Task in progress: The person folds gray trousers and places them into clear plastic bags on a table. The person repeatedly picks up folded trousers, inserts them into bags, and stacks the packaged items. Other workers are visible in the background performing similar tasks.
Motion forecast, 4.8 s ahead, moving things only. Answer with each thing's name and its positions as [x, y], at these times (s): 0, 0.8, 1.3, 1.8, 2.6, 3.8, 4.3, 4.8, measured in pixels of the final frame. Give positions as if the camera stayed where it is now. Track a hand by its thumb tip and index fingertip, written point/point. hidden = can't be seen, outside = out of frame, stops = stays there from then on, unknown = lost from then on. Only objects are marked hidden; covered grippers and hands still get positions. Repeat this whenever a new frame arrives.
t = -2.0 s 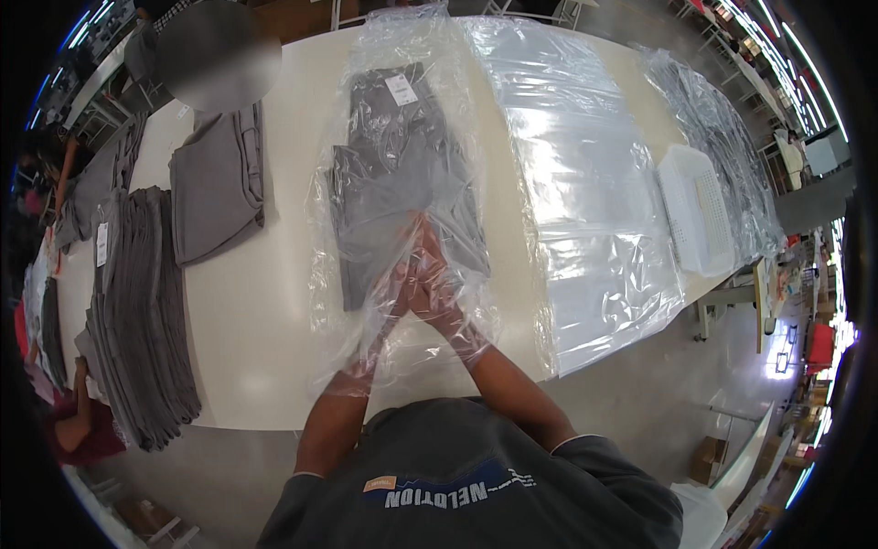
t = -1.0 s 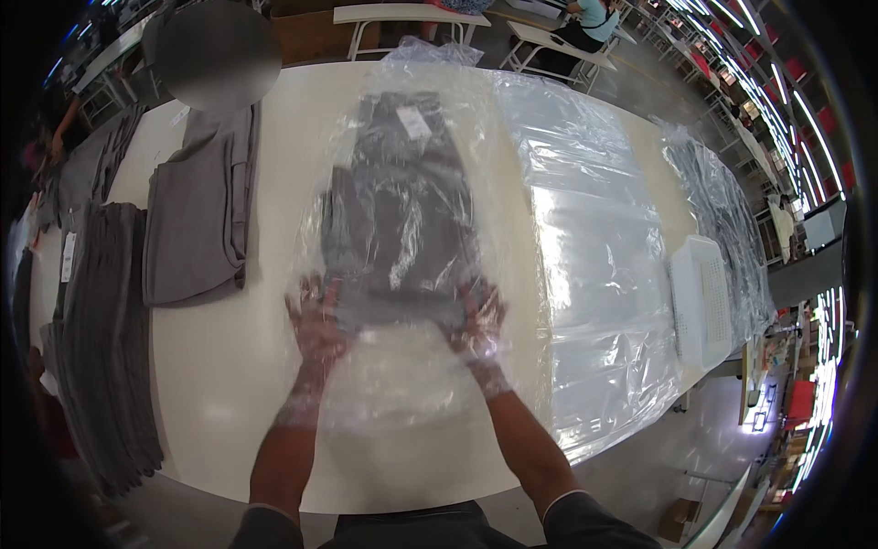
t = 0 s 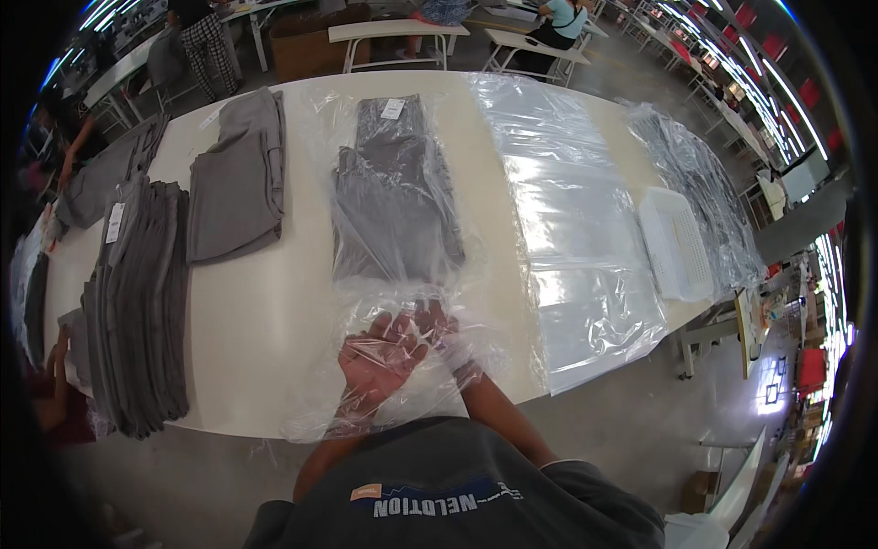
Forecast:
gray trousers: [397, 196] [393, 177] [389, 188] [398, 215] [406, 227] stops
clear plastic bag: [398, 254] [391, 229] [389, 227] [398, 257] [405, 256] [403, 231] stops
white tissue paper sheet: hidden hidden hidden hidden hidden [666, 251] [660, 253] [706, 219]
left hand: [361, 328]/[391, 308] [328, 260]/[325, 247] [361, 266]/[348, 254] [363, 313]/[356, 305] [410, 360]/[398, 321] [336, 367]/[335, 375] [329, 395]/[325, 403] [390, 338]/[361, 317]
right hand: [418, 304]/[436, 281] [439, 247]/[450, 239] [439, 237]/[451, 231] [469, 287]/[474, 280] [430, 348]/[436, 326] [656, 236]/[661, 241] [644, 238]/[651, 230] [704, 221]/[699, 220]

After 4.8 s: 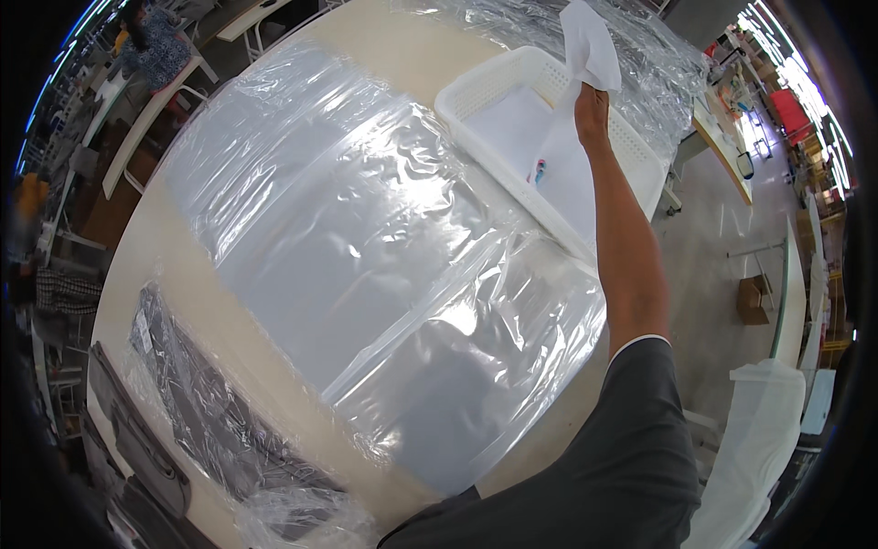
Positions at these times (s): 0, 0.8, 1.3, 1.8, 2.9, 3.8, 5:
clear plastic bag: [230, 436] [245, 458] [213, 510] [205, 493] [243, 451] [204, 460] [172, 442]
white tissue paper sheet: [586, 62] outside [224, 488] [207, 437] [194, 410] [180, 434] [157, 420]
left hand: outside [262, 503]/[254, 494] outside outside [213, 470]/[202, 457] [197, 454]/[182, 446] [189, 439]/[177, 427]
right hand: [585, 70]/[575, 69] outside [246, 496]/[227, 480] [205, 439]/[190, 415] [252, 414]/[226, 408] [171, 413]/[156, 381] [158, 302]/[156, 285]

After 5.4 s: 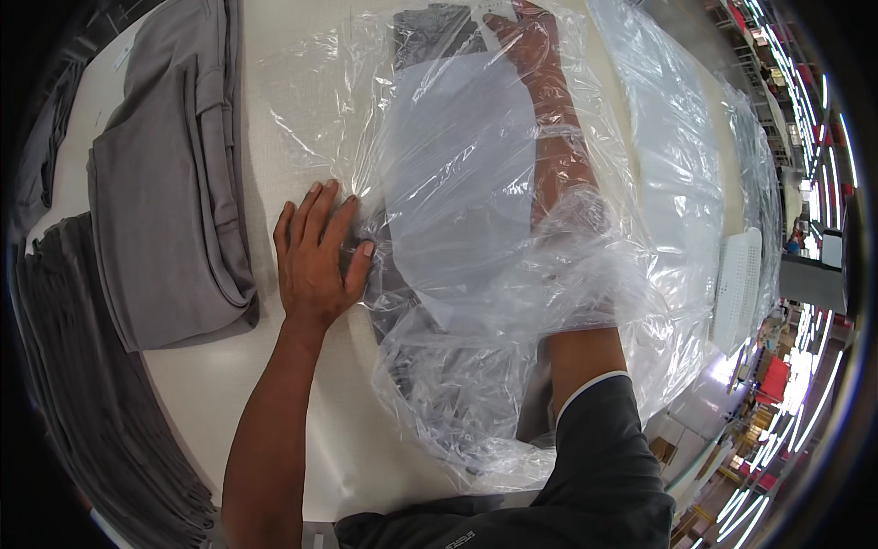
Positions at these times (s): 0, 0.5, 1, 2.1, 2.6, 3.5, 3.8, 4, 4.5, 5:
white tissue paper sheet: [464, 185] [464, 185] [464, 185] [460, 158] [458, 133] [454, 134] [434, 0] stops
right hand: [481, 31]/outside [463, 38]/[466, 13] [451, 62]/[454, 53] [408, 118]/[418, 59] [430, 85]/[453, 45] [467, 203]/[483, 148] [460, 331]/[463, 280] [468, 346]/[469, 293] [490, 421]/[513, 395] [466, 380]/[479, 351]

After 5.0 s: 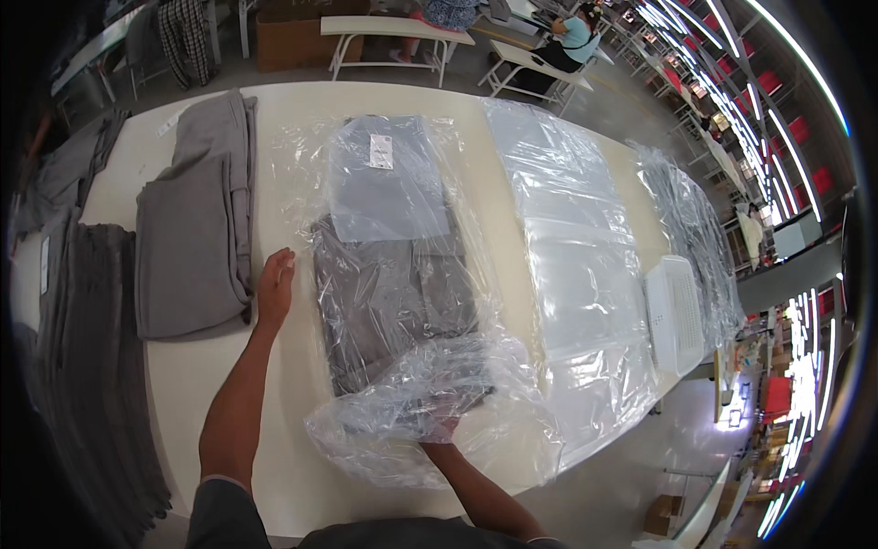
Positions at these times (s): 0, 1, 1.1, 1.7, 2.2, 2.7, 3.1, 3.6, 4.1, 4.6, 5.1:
clear plastic bag: [402, 292] [402, 292] [402, 292] [392, 314] [398, 376] [404, 339] [415, 354] [409, 355] [411, 372] [395, 335] [403, 322]
left hand: [290, 265]/[288, 251] [414, 499]/[405, 490] [424, 509]/[415, 495] [383, 477]/[353, 447] [294, 522]/[276, 512] [297, 489]/[285, 483] [289, 526]/[294, 521] [295, 520]/[299, 519] [299, 531]/[301, 529] [257, 460]/[265, 447] [374, 455]/[348, 423]
right hand: [404, 406]/[414, 382] [424, 430]/[419, 424] [429, 462]/[423, 455] [457, 449]/[476, 423] [475, 531]/[473, 510] [494, 490]/[487, 486] [519, 481]/[515, 483] [512, 487]/[510, 489] [534, 488]/[534, 493] [556, 409]/[550, 428] [487, 439]/[491, 411]

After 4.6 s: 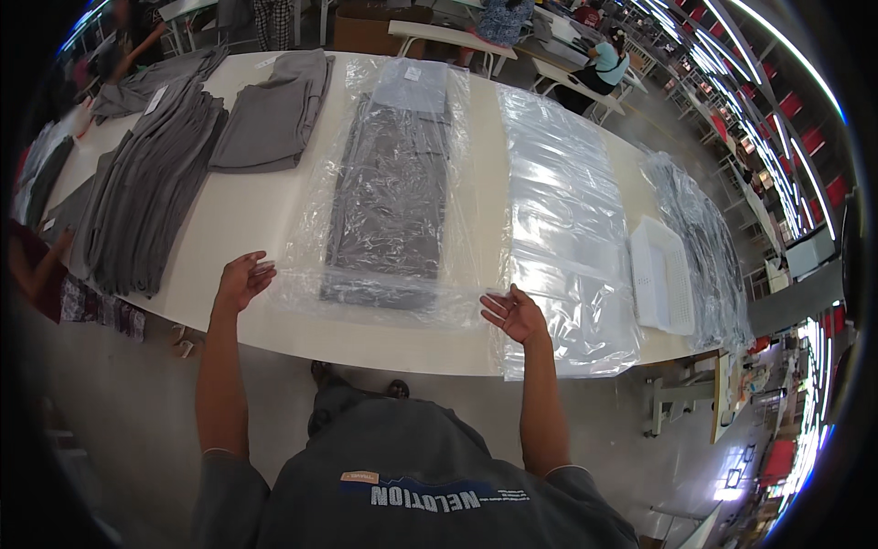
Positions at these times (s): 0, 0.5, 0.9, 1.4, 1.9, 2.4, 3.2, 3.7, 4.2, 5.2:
gray trousers: [392, 185] [392, 185] [392, 185] [392, 192] [390, 188] [379, 187] [385, 188] [377, 203] [337, 286] [309, 362]
clear plastic bag: [392, 199] [398, 190] [389, 190] [390, 193] [396, 188] [391, 192] [398, 191] [388, 203] [343, 272] [310, 357]
white tissue paper sheet: [412, 86] [412, 86] [412, 86] [412, 86] [412, 86] [412, 86] [412, 86] [415, 100] [383, 191] [385, 271]
left hand: [254, 256]/[264, 254] [347, 272]/[336, 231] [364, 282]/[355, 256] [382, 294]/[385, 305] [375, 282]/[373, 288] [356, 286]/[361, 289] [362, 294]/[368, 296] [334, 336]/[337, 333] [254, 491]/[242, 497] outside/[195, 548]
right hand: [516, 284]/[509, 299] [445, 279]/[454, 264] [425, 293]/[430, 273] [449, 341]/[454, 343] [431, 349]/[440, 351] [423, 348]/[428, 348] [410, 338]/[410, 349] [408, 329]/[412, 347] [403, 162]/[403, 158] [428, 224]/[432, 214]

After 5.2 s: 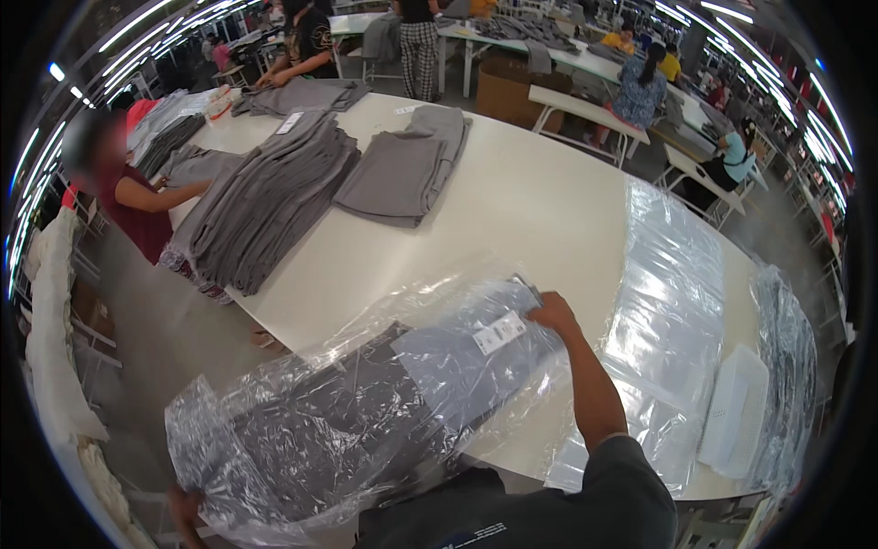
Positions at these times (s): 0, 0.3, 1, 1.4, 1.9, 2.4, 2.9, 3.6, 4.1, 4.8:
gray trousers: [370, 405] [383, 448] hidden hidden hidden hidden [783, 384] [782, 412] [786, 424] [779, 410]
clear plastic bag: [370, 405] [383, 448] hidden hidden hidden hidden [783, 384] [782, 412] [784, 423] [779, 410]
white tissue paper sheet: [473, 350] [551, 424] outside hidden hidden hidden [737, 464] [714, 461] [740, 441] [733, 464]
left hand: [195, 495]/[182, 486] [170, 406]/[164, 397] [487, 490]/[498, 454] [757, 507]/[762, 496] [801, 450]/[803, 441] [827, 329]/[827, 320] [779, 329]/[780, 311] [779, 341]/[784, 323] [777, 374]/[774, 375] [775, 364]/[771, 356]
right hand: [529, 316]/[535, 306] [627, 443]/[632, 429] unknown

